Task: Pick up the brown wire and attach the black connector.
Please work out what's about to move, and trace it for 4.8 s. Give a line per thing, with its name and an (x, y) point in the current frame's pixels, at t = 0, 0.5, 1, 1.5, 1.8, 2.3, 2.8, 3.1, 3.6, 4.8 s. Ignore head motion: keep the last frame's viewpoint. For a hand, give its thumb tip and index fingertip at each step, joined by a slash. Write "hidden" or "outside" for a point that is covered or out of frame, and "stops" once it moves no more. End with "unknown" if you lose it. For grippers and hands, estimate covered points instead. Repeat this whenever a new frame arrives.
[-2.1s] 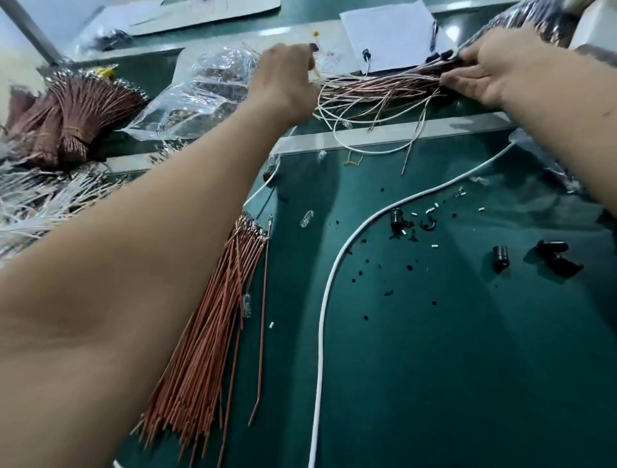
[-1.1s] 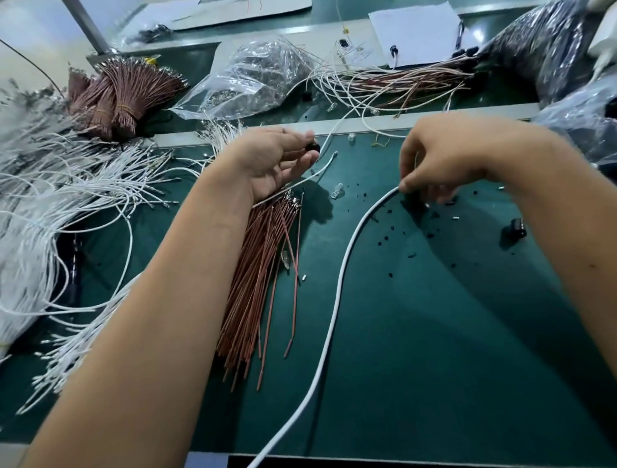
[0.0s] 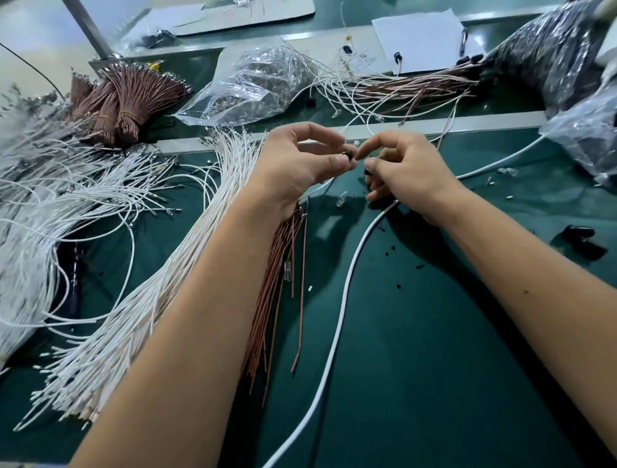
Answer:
small black connector: (348, 154) (357, 161) (354, 158) (356, 152) (362, 152) (359, 160) (341, 159) hidden hidden hidden
brown wire: (303, 288) (303, 288) (303, 288) (303, 288) (303, 288) (303, 288) (303, 288) (303, 288) (302, 284) (458, 125)
left hand: (342, 171)/(339, 151) (354, 162)/(341, 170) (325, 149)/(342, 160) (365, 162)/(355, 157) (363, 163)/(355, 159) (348, 154)/(353, 164) (343, 137)/(337, 151) (232, 138)/(229, 134) (243, 145)/(258, 143) (399, 190)/(395, 209)
right hand: (369, 162)/(356, 162) (354, 174)/(351, 166) (361, 166)/(358, 159) (368, 160)/(357, 164) (372, 151)/(368, 179) (368, 158)/(366, 185) (363, 163)/(358, 172) (347, 176)/(346, 166) (312, 240)/(330, 233) (469, 121)/(473, 114)

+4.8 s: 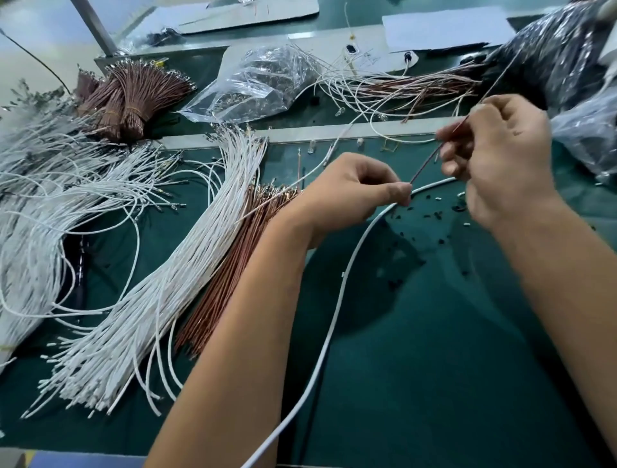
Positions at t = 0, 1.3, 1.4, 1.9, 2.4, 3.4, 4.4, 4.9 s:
small black connector: hidden (403, 172) (404, 172) (412, 172) (415, 166) (409, 153) (424, 169) (420, 184)
brown wire: (463, 122) (506, 126) (512, 121) (513, 123) (523, 128) (504, 136) (532, 124) (494, 115)
left hand: (404, 186)/(399, 204) (395, 182)/(405, 163) (396, 183)/(407, 165) (399, 181)/(413, 171) (405, 172)/(404, 160) (410, 172)/(402, 157) (428, 182)/(417, 175) (438, 195)/(407, 169)
right hand: (474, 118)/(477, 111) (440, 157)/(445, 155) (444, 155)/(447, 152) (442, 154)/(446, 151) (436, 154)/(441, 150) (433, 155)/(437, 155) (445, 143)/(436, 156) (421, 163)/(420, 181)

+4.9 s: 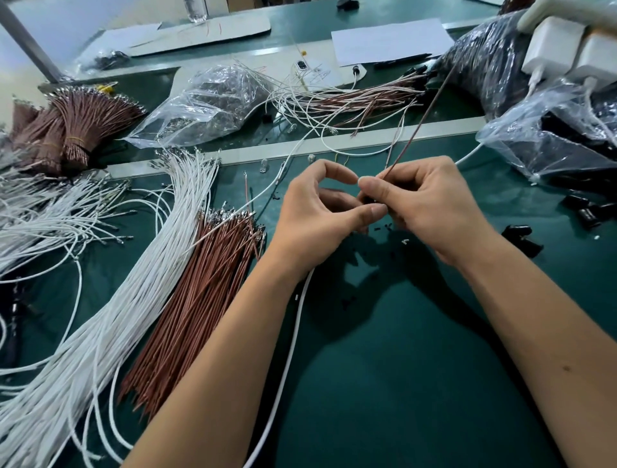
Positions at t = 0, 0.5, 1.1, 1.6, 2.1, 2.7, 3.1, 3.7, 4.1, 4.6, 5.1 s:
small black connector: (364, 200) hidden hidden (344, 168) (341, 169) (339, 168) (339, 164) (337, 169) (339, 168) (333, 161) (319, 156)
brown wire: (415, 133) (321, 140) (344, 210) (361, 242) (371, 240) (354, 196) (353, 188) (349, 190) stops
left hand: (381, 209)/(351, 185) (351, 179)/(335, 177) (340, 173)/(332, 168) (352, 184)/(349, 169) (351, 179)/(346, 173) (341, 181)/(340, 171) (338, 179)/(341, 168) (337, 173)/(335, 171) (338, 173)/(332, 167) (332, 168)/(328, 163) (317, 161)/(317, 155)
right hand: (362, 179)/(363, 197) (342, 194)/(349, 206) (342, 219)/(343, 236) (348, 200)/(350, 212) (352, 199)/(351, 217) (354, 192)/(353, 206) (356, 186)/(351, 202) (352, 191)/(352, 206) (351, 193)/(353, 204) (351, 199)/(354, 211) (356, 200)/(358, 213)

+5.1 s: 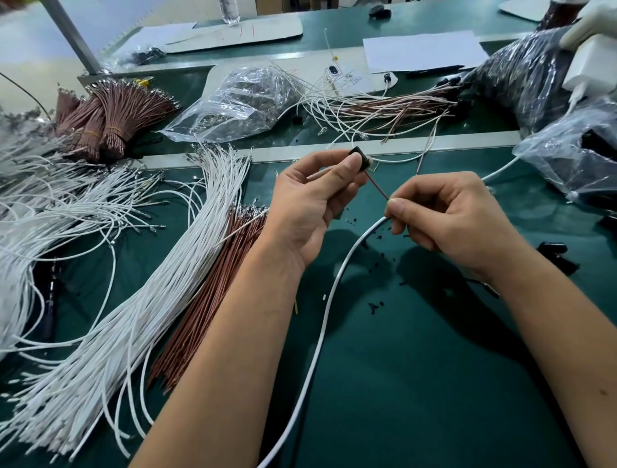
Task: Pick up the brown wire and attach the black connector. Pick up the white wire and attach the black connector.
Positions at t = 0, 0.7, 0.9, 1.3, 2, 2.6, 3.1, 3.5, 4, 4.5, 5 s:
small black connector: (359, 159) (382, 165) (379, 167) (378, 165) (248, 133) (187, 146) (205, 133) (230, 136) (239, 166) (295, 163) (352, 181)
brown wire: (386, 197) (393, 191) (391, 191) (390, 194) (277, 243) (248, 232) (257, 235) (266, 234) (270, 264) (287, 273) (341, 284)
thin white wire: hidden hidden hidden hidden hidden (241, 176) (262, 170) (259, 169) (274, 138) (395, 100) (447, 119)
left hand: (358, 164)/(356, 158) (387, 181)/(380, 170) (383, 183)/(377, 172) (380, 182)/(375, 172) (241, 134)/(257, 133) (186, 149)/(199, 142) (200, 138)/(214, 131) (222, 135)/(235, 129) (256, 146)/(259, 155) (324, 162)/(319, 153) (379, 183)/(375, 178)
right hand: (390, 205)/(392, 218) (391, 196)/(389, 201) (390, 196)/(387, 203) (390, 199)/(389, 206) (316, 146)/(314, 171) (245, 168)/(248, 178) (280, 102)/(270, 109) (252, 125)/(247, 122) (298, 53)/(298, 52) (478, 13)/(469, 24) (400, 171)/(401, 178)

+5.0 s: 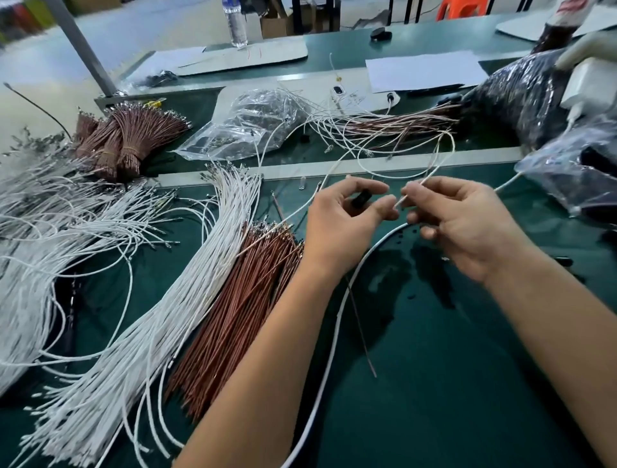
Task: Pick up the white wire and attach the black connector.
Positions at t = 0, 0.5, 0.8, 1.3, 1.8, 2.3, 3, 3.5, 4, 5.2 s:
small black connector: (361, 199) (368, 196) (382, 199) (384, 197) (383, 199) (384, 201) (398, 205) (398, 203) (402, 206) (406, 201)
brown wire: (352, 299) (338, 296) (337, 279) (352, 261) (351, 265) (347, 268) (334, 280) (337, 275) (330, 295) (356, 270)
thin white wire: (451, 140) (499, 147) (507, 149) (520, 143) (545, 128) (548, 135) (508, 137) (515, 140) (524, 166) (519, 166)
left hand: (387, 201)/(383, 196) (365, 202)/(364, 197) (378, 209)/(383, 197) (382, 215)/(384, 198) (382, 217)/(384, 198) (382, 215)/(385, 199) (386, 217)/(397, 203) (387, 211)/(396, 205) (390, 211)/(396, 210) (397, 209)/(404, 208)
right hand: (407, 189)/(408, 196) (442, 177)/(448, 171) (462, 166)/(466, 162) (476, 157)/(485, 151) (460, 151)/(469, 142) (446, 160)/(450, 155) (411, 188)/(412, 193) (411, 193)/(415, 198) (416, 192)/(424, 200) (432, 177)/(436, 185)

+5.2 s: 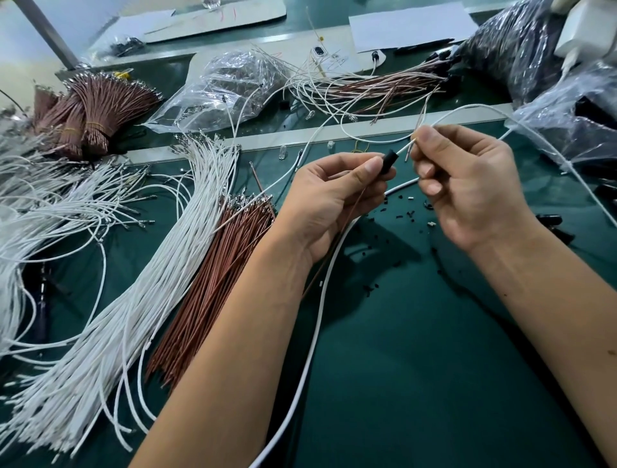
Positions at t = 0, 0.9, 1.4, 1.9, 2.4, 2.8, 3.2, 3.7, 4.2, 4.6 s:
small black connector: (388, 162) (387, 161) (387, 168) (393, 174) (396, 173) (368, 150) (341, 152) (360, 160) (373, 167) (374, 167)
brown wire: (337, 239) (320, 264) (325, 262) (365, 298) (370, 285) (407, 258) (386, 241) (413, 245) (421, 244) (421, 241)
thin white wire: (506, 116) (505, 122) (510, 159) (512, 186) (527, 196) (445, 138) (415, 138) stops
left hand: (379, 172)/(385, 170) (376, 173)/(377, 167) (377, 174)/(375, 181) (387, 177)/(379, 180) (394, 179)/(387, 176) (374, 159)/(371, 154) (340, 150)/(344, 148) (360, 161)/(352, 151) (373, 164)/(364, 156) (376, 165)/(366, 159)
right hand: (415, 134)/(419, 143) (399, 147)/(405, 159) (394, 151)/(398, 158) (389, 157)/(392, 163) (398, 151)/(395, 164) (368, 167)/(375, 179) (372, 186)/(381, 198) (374, 170)/(377, 175) (377, 164)/(376, 174) (382, 170)/(385, 181)

